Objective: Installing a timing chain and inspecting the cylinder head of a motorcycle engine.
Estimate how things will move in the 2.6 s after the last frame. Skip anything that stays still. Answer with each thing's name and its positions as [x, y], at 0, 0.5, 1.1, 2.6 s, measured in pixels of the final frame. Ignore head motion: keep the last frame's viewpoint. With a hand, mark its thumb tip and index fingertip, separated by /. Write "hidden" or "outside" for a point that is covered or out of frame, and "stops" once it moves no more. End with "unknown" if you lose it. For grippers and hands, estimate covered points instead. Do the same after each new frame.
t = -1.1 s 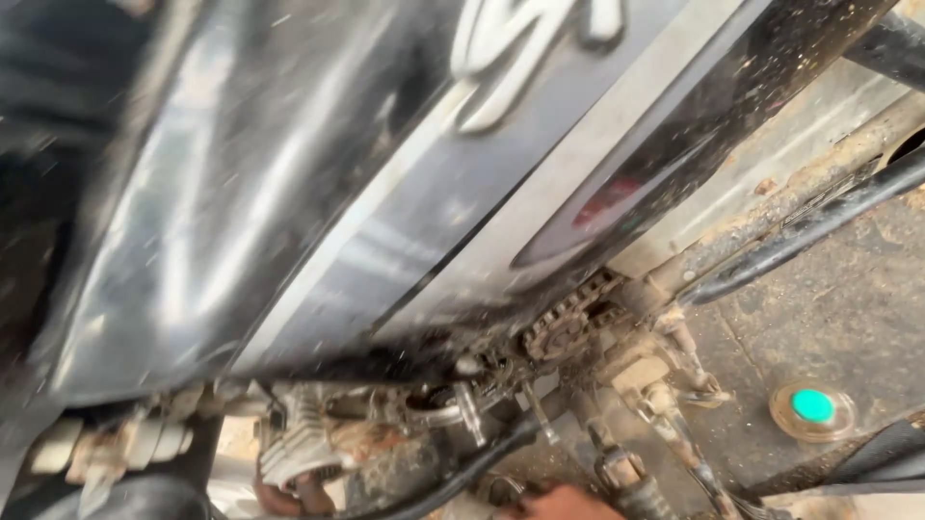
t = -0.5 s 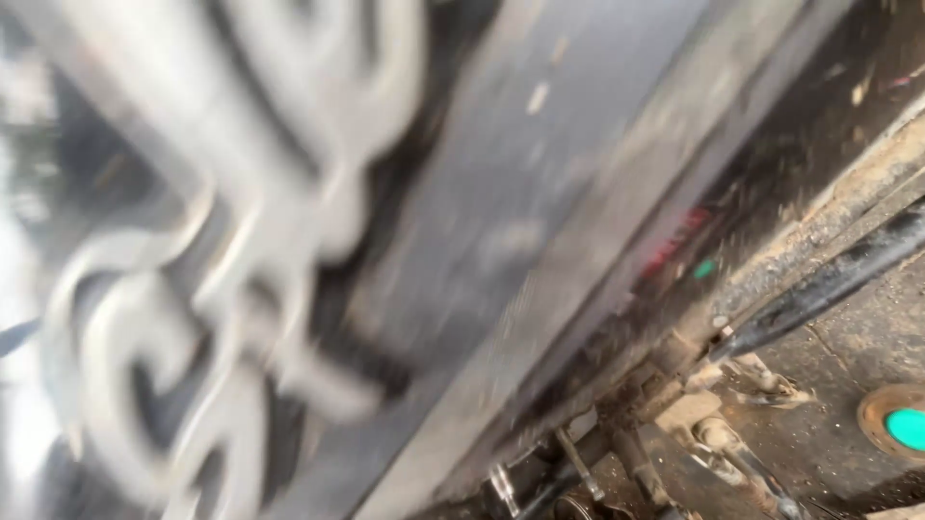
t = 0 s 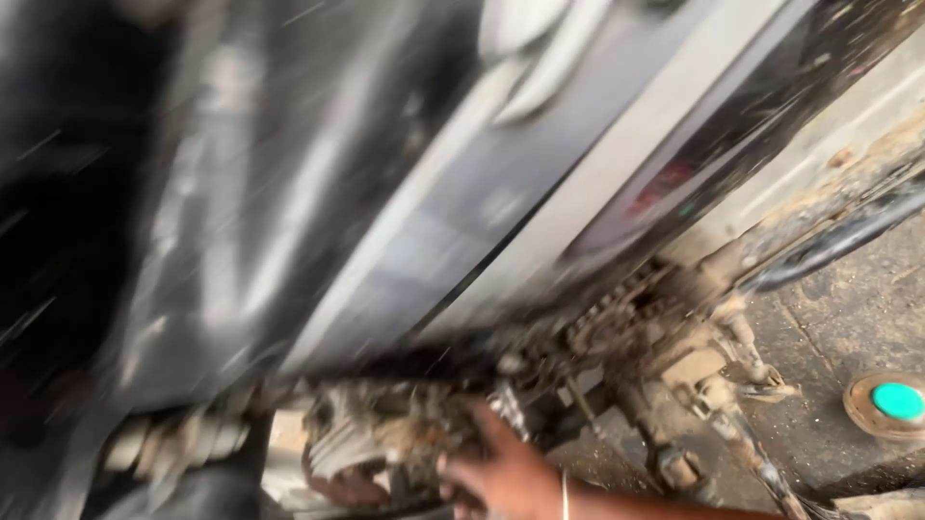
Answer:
round metal cam sprocket: hidden [373, 416] [351, 455] [369, 448]
left hand: [391, 420]/[351, 395] [353, 422]/[315, 404] [327, 463]/[300, 434] [371, 458]/[319, 420]
right hand: [444, 461]/[467, 400] [444, 422]/[447, 405] [451, 438]/[443, 405] [457, 434]/[452, 411]

